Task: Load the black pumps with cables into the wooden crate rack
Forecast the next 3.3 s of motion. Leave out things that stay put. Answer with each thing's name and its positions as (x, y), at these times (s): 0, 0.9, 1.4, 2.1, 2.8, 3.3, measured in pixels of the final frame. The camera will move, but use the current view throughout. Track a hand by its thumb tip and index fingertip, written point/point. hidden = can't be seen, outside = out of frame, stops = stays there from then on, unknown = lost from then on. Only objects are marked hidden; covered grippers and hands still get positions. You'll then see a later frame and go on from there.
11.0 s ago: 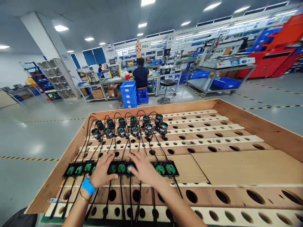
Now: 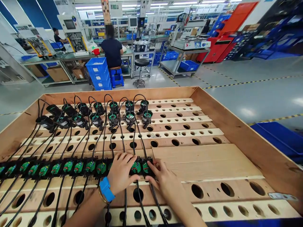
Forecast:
left hand: (140, 177)/(137, 156) (140, 178)/(137, 157) (142, 180)/(138, 157) (103, 178)/(103, 153) (99, 171)/(105, 158) (99, 170)/(105, 158)
right hand: (148, 174)/(148, 162) (154, 166)/(149, 162) (151, 168)/(151, 161) (145, 177)/(135, 166) (81, 191)/(100, 164) (84, 190)/(99, 166)

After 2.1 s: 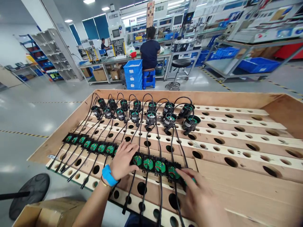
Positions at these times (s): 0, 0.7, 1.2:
left hand: (140, 171)/(141, 148) (135, 163)/(142, 153) (134, 162)/(141, 153)
right hand: (189, 188)/(176, 172) (121, 174)/(137, 157) (124, 174)/(136, 158)

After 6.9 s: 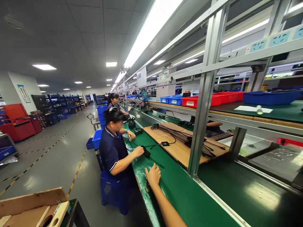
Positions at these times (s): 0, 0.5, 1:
black pump with cable and control box: (138, 132) (138, 128) (145, 141)
left hand: (144, 152)/(143, 154) (135, 146)/(134, 149) (134, 164)/(136, 165)
right hand: (148, 168)/(155, 164) (148, 148)/(144, 145) (144, 154)/(141, 153)

